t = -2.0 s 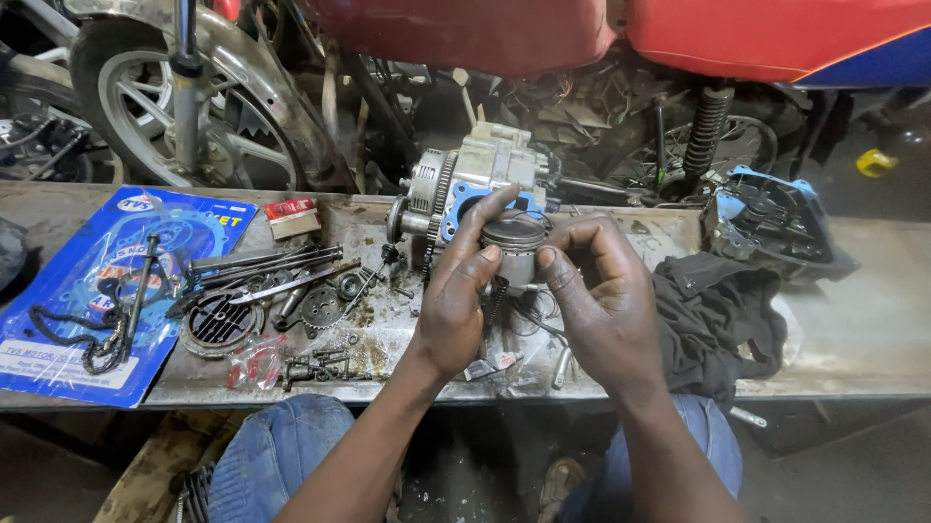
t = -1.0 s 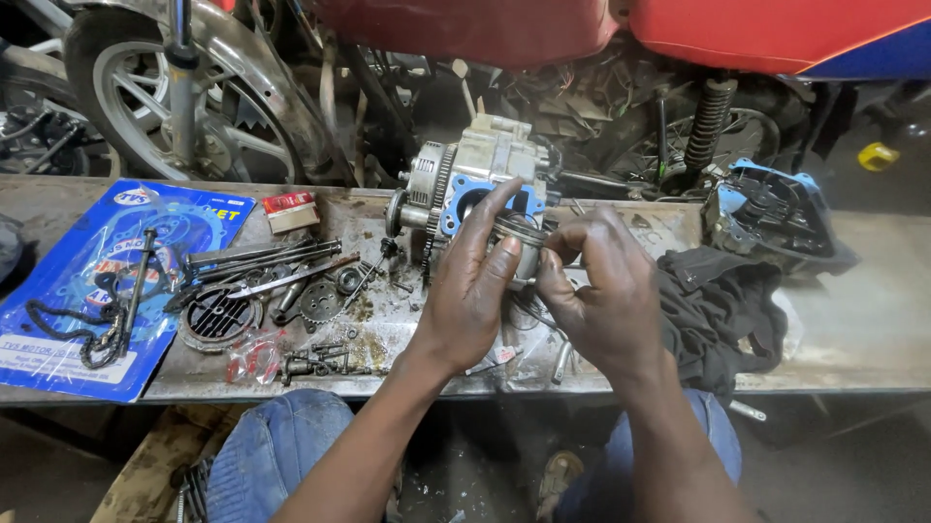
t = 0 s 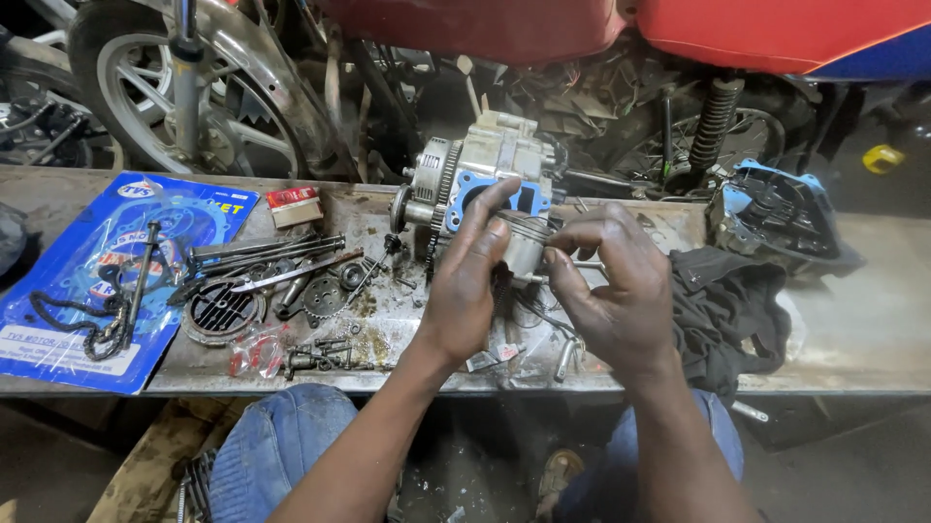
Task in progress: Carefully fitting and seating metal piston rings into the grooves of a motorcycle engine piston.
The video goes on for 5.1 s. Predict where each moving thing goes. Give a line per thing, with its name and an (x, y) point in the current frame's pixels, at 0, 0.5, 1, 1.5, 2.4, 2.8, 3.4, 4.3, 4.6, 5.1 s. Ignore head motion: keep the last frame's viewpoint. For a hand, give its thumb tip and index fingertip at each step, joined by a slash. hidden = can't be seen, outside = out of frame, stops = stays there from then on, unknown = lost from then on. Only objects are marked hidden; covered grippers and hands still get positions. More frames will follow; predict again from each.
silver engine piston: (522, 241) (510, 246) (503, 250) (507, 257) (540, 246) (541, 250) (537, 260) (540, 254) (540, 258) (531, 245)
thin metal piston ring: (527, 224) (519, 230) (512, 236) (517, 244) hidden hidden hidden hidden hidden hidden
left hand: (498, 224)/(517, 178) (488, 223)/(528, 197) (485, 218)/(545, 211) (496, 224)/(544, 214) (533, 233)/(539, 253) (533, 229)/(524, 260) (531, 222)/(548, 250) (533, 223)/(511, 266) (532, 223)/(553, 246) (522, 221)/(544, 249)
right hand: (557, 246)/(553, 242) (551, 239)/(564, 235) (529, 248)/(537, 232) (529, 255)/(529, 242) (555, 266)/(550, 213) (545, 278)/(549, 220) (539, 287)/(544, 226) (541, 286)/(550, 224) (543, 288)/(550, 228) (557, 265)/(563, 204)

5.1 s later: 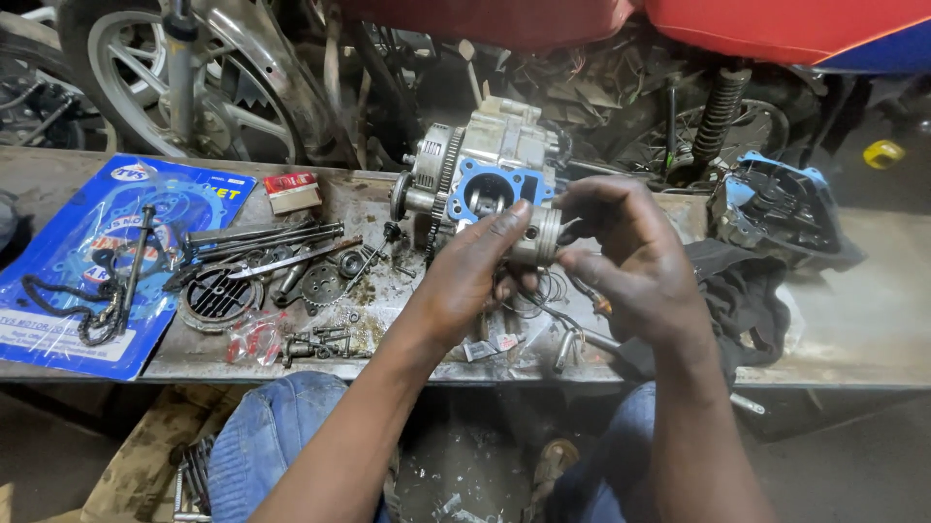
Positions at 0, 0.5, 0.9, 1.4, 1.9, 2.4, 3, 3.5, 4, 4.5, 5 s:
silver engine piston: (537, 235) (499, 207) (504, 221) (515, 246) (552, 209) (541, 209) (539, 206) (535, 201) (529, 197) stops
thin metal piston ring: hidden (512, 275) (563, 245) (525, 239) (565, 194) (554, 195) (555, 197) (552, 192) (547, 189) stops
left hand: (529, 211)/(549, 239) (472, 180)/(521, 209) (472, 185)/(529, 241) (504, 196)/(530, 266) (552, 238)/(533, 240) (565, 233)/(538, 206) (538, 216)/(508, 212) (533, 205)/(507, 203) (532, 201)/(508, 200) (531, 200)/(508, 201) (526, 192)/(507, 199)
right hand: (563, 255)/(571, 194) (545, 277)/(535, 267) (591, 246)/(592, 244) (544, 268)/(544, 204) (564, 219)/(578, 182) (568, 213)/(574, 188) (588, 214)/(582, 201) (589, 218)/(586, 212) (582, 224)/(583, 216) (578, 223)/(577, 215) (571, 222)/(570, 216)

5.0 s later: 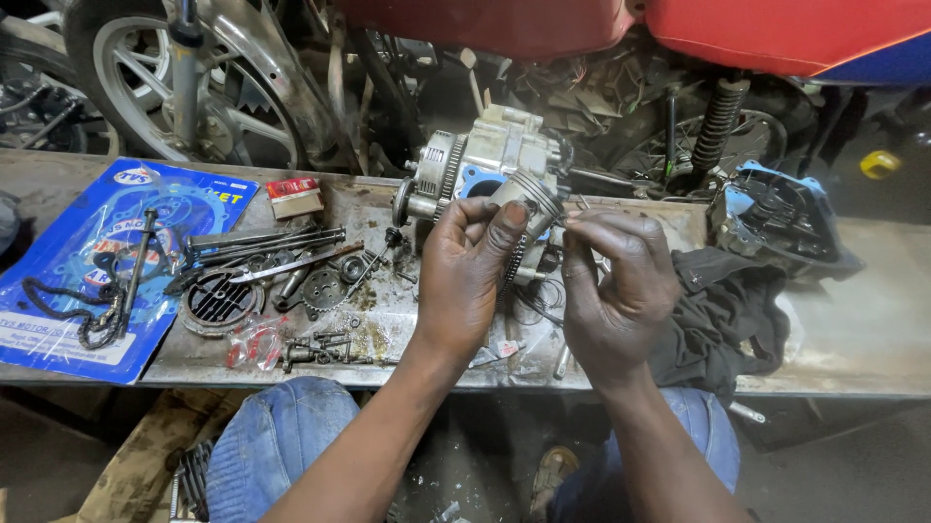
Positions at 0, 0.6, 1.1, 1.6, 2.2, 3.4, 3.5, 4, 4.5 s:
silver engine piston: (528, 203) (532, 204) (533, 212) (521, 213) (519, 228) (526, 236) (530, 236) (530, 240) (547, 235)
thin metal piston ring: (543, 195) (546, 196) (544, 201) (530, 202) (525, 212) (532, 219) (536, 221) (536, 226) (552, 218)
left hand: (529, 199)/(509, 205) (529, 199)/(509, 207) (540, 202)/(527, 198) (543, 212)/(528, 208) (494, 202)/(525, 244) (508, 209)/(548, 239) (515, 212)/(549, 240) (521, 211)/(538, 246) (525, 228)/(550, 257)
right hand: (572, 228)/(571, 222) (576, 227)/(577, 219) (574, 231)/(565, 216) (566, 231)/(547, 221) (530, 245)/(552, 231) (522, 247)/(561, 231) (531, 245)/(563, 230) (518, 250)/(555, 239) (542, 242)/(575, 233)

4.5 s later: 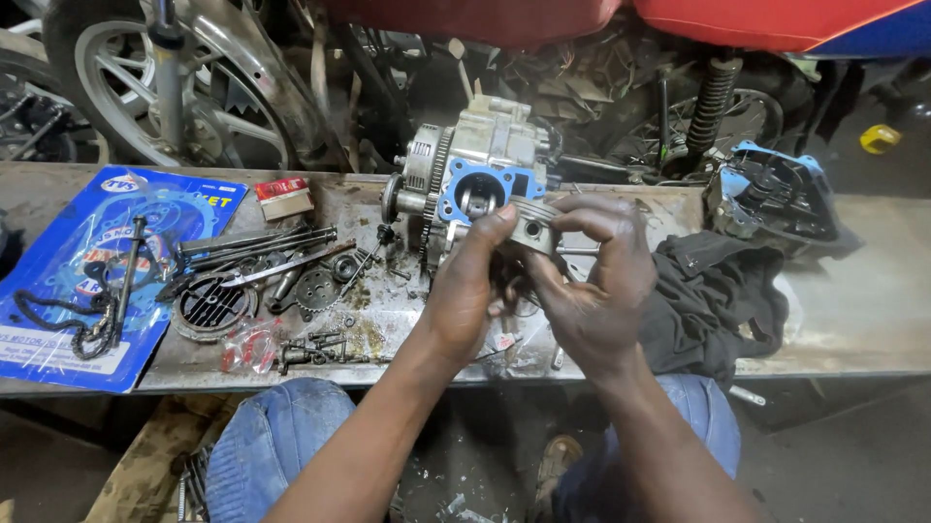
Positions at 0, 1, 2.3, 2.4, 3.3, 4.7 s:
silver engine piston: (532, 228) (524, 238) (524, 230) (526, 229) (514, 237) (535, 227)
thin metal piston ring: (537, 211) (527, 220) (529, 213) (530, 211) (520, 220) (553, 226)
left hand: (509, 222)/(537, 250) (508, 218)/(508, 258) (503, 194)/(551, 225) (504, 204)/(539, 234) (490, 204)/(538, 227) (534, 223)/(518, 222)
right hand: (527, 235)/(560, 225) (506, 243)/(546, 224) (540, 239)/(559, 229) (540, 237)/(559, 225) (497, 245)/(544, 209) (561, 225)/(545, 187)

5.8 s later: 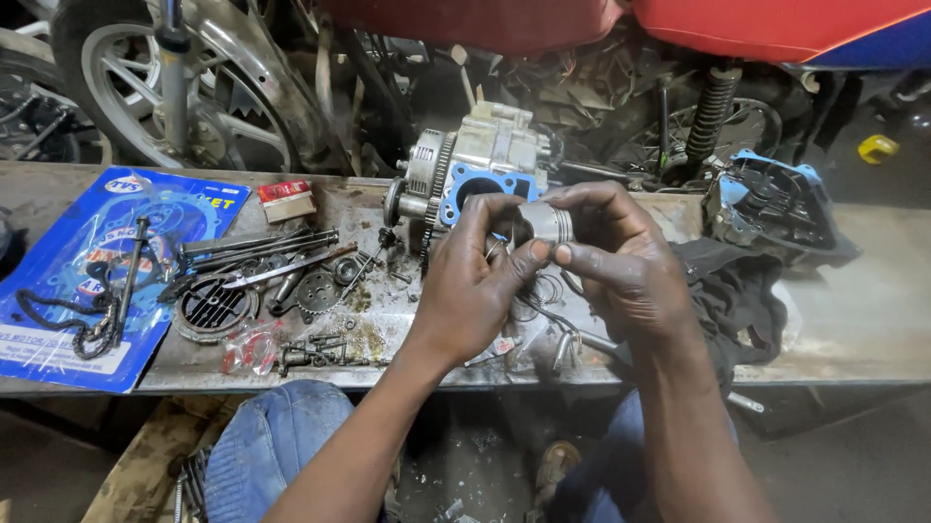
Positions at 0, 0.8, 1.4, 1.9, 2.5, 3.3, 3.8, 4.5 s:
silver engine piston: (544, 231) (537, 231) (533, 237) (534, 240) (528, 234) (530, 241) (519, 245) (519, 243)
thin metal piston ring: (563, 228) (553, 228) (549, 234) (547, 240) (544, 230) (543, 240) (532, 246) (533, 234)
left hand: (546, 238)/(523, 206) (544, 232)/(533, 202) (537, 226)/(534, 225) (541, 215)/(533, 253) (520, 206)/(519, 263) (532, 209)/(523, 263) (518, 197)/(511, 264) (528, 204)/(521, 274)
right hand: (553, 247)/(558, 194) (542, 256)/(554, 198) (540, 267)/(544, 202) (532, 272)/(540, 207) (525, 266)/(530, 206) (522, 275)/(536, 206) (514, 275)/(528, 220) (517, 276)/(519, 253)

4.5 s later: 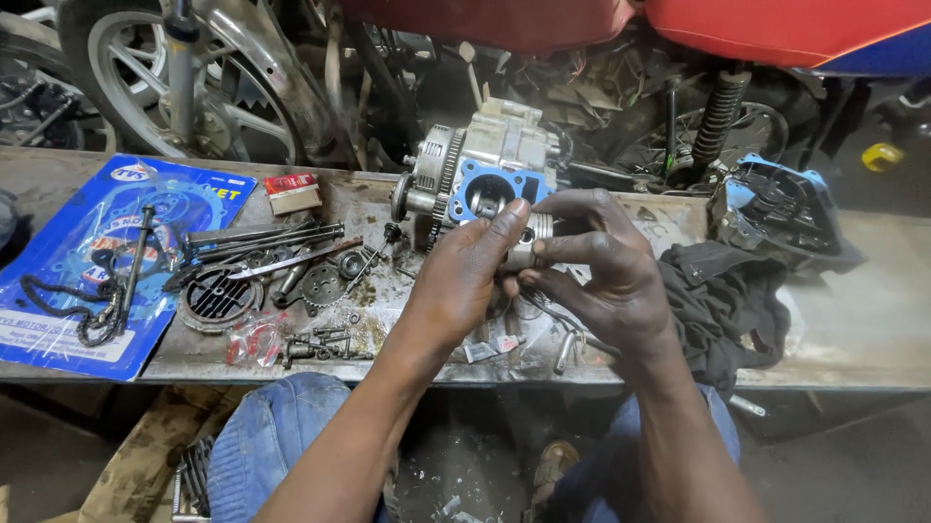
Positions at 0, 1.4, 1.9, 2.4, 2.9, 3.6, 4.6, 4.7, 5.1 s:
silver engine piston: (529, 241) (538, 232) (554, 231) (549, 234) (491, 187) (463, 172) (485, 192) (485, 191) (479, 245)
thin metal piston ring: (544, 232) (554, 228) (574, 225) (570, 224) hidden hidden hidden hidden hidden
thin metal piston ring: hidden hidden hidden hidden hidden (530, 249) (556, 232) (554, 231) (541, 243)
left hand: (541, 202)/(531, 273) (543, 217)/(518, 234) (563, 240)/(536, 221) (558, 257)/(532, 201) (452, 176)/(504, 182) (423, 168)/(488, 177) (454, 180)/(490, 188) (458, 180)/(492, 188) (471, 191)/(498, 216)
right hand: (527, 274)/(530, 251) (539, 246)/(534, 199) (559, 241)/(549, 199) (571, 230)/(544, 205) (576, 203)/(552, 195) (543, 232)/(548, 237) (571, 219)/(571, 228) (570, 223)/(571, 228) (556, 229)/(553, 222)

